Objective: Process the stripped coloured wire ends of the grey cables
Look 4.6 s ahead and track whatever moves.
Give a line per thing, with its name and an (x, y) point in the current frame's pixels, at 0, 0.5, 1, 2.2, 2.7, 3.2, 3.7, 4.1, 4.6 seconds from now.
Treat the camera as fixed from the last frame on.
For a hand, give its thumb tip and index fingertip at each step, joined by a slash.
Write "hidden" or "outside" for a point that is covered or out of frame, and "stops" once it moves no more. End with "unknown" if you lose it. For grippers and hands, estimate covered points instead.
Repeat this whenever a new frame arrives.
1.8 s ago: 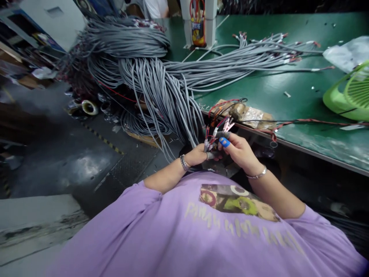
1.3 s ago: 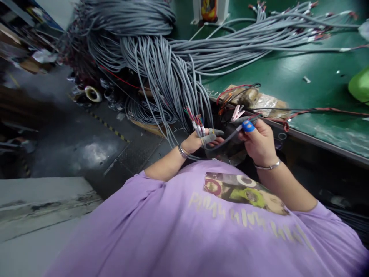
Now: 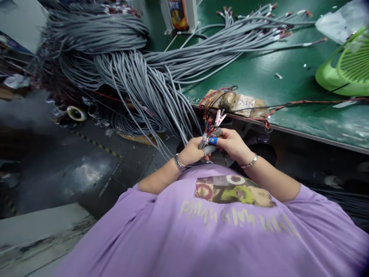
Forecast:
bunch of grey cables with coloured wire ends: (204, 143) (193, 138) (193, 137) (191, 140) (192, 141) (189, 138) (197, 133) stops
left hand: (219, 151)/(210, 149) (209, 135)/(204, 139) (210, 134)/(205, 138) (206, 138)/(202, 142) (207, 138)/(203, 142) (204, 133)/(200, 137) (216, 133)/(209, 137) stops
right hand: (207, 141)/(212, 140) (210, 137)/(213, 138) (209, 136)/(211, 136) (210, 136)/(209, 137) (207, 136)/(209, 137) (208, 138)/(210, 140) (225, 111)/(218, 122) (231, 103)/(216, 118) (234, 105)/(213, 117)

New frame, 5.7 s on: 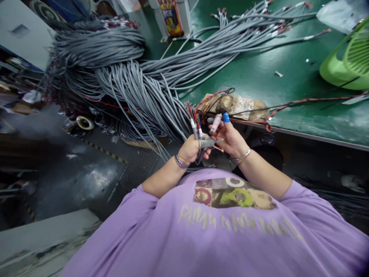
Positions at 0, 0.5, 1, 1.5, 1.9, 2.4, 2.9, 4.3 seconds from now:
bunch of grey cables with coloured wire ends: (198, 137) (193, 140) (193, 137) (193, 136) (195, 135) (195, 135) (192, 144) (196, 136)
left hand: (217, 142)/(211, 144) (212, 142)/(206, 146) (211, 139)/(206, 144) (211, 140)/(206, 145) (212, 137)/(209, 142) (214, 138)/(207, 142) (210, 146)/(204, 150) (213, 139)/(208, 143)
right hand: (227, 109)/(213, 122) (222, 113)/(214, 122) (223, 109)/(211, 122) (221, 110)/(213, 122) (219, 111)/(213, 123) (222, 110)/(213, 123) (223, 121)/(213, 135) (226, 109)/(213, 121)

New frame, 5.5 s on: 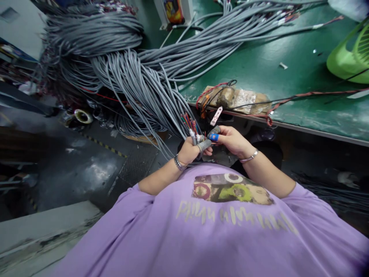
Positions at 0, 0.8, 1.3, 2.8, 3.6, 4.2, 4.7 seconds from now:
bunch of grey cables with coloured wire ends: (197, 141) (192, 135) (195, 130) (197, 134) (194, 138) (203, 140) (197, 142)
left hand: (214, 142)/(210, 146) (211, 134)/(207, 139) (215, 131)/(210, 137) (217, 128)/(211, 135) (211, 135)/(208, 141) (221, 144)/(213, 146) (215, 143)/(212, 146)
right hand: (209, 138)/(212, 138) (220, 114)/(214, 123) (228, 105)/(215, 122) (226, 103)/(208, 116) (225, 115)/(216, 129) (212, 135)/(212, 137) (209, 137)/(212, 138)

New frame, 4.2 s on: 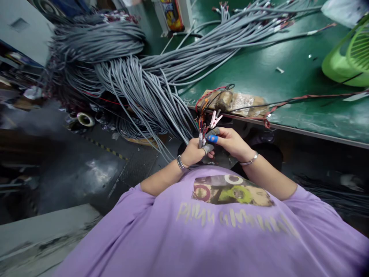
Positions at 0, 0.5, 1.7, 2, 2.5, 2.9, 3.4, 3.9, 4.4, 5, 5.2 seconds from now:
bunch of grey cables with coloured wire ends: (202, 142) (197, 144) (191, 142) (190, 141) (188, 139) (191, 142) (189, 141) (192, 132) (195, 131) stops
left hand: (220, 146)/(212, 148) (213, 146)/(211, 148) (208, 139)/(207, 144) (207, 138)/(205, 143) (205, 136)/(203, 141) (208, 140)/(205, 145) (206, 139)/(203, 144) (211, 136)/(207, 142) (214, 137)/(209, 141) stops
right hand: (211, 137)/(211, 139) (208, 139)/(211, 141) (205, 136)/(211, 139) (206, 136)/(211, 138) (216, 133)/(218, 138) (206, 137)/(209, 138) (218, 128)/(223, 133) (225, 108)/(212, 120) (224, 105)/(210, 118) stops

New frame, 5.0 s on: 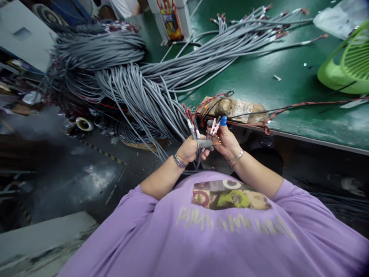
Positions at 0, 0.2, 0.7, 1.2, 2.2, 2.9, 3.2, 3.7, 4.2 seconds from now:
right hand: (223, 110)/(210, 124) (225, 110)/(210, 125) (225, 112)/(213, 125) (220, 116)/(212, 125) (223, 112)/(213, 124) (223, 111)/(212, 123) (224, 112)/(213, 124) (222, 118)/(218, 129) (224, 111)/(212, 123)

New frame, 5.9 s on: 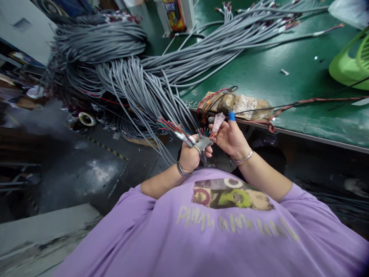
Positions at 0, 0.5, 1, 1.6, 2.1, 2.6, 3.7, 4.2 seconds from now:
right hand: (228, 109)/(215, 122) (225, 108)/(209, 122) (230, 108)/(214, 121) (223, 118)/(221, 128) (227, 108)/(210, 125) (234, 109)/(215, 124) (221, 112)/(215, 119) (229, 114)/(220, 124)

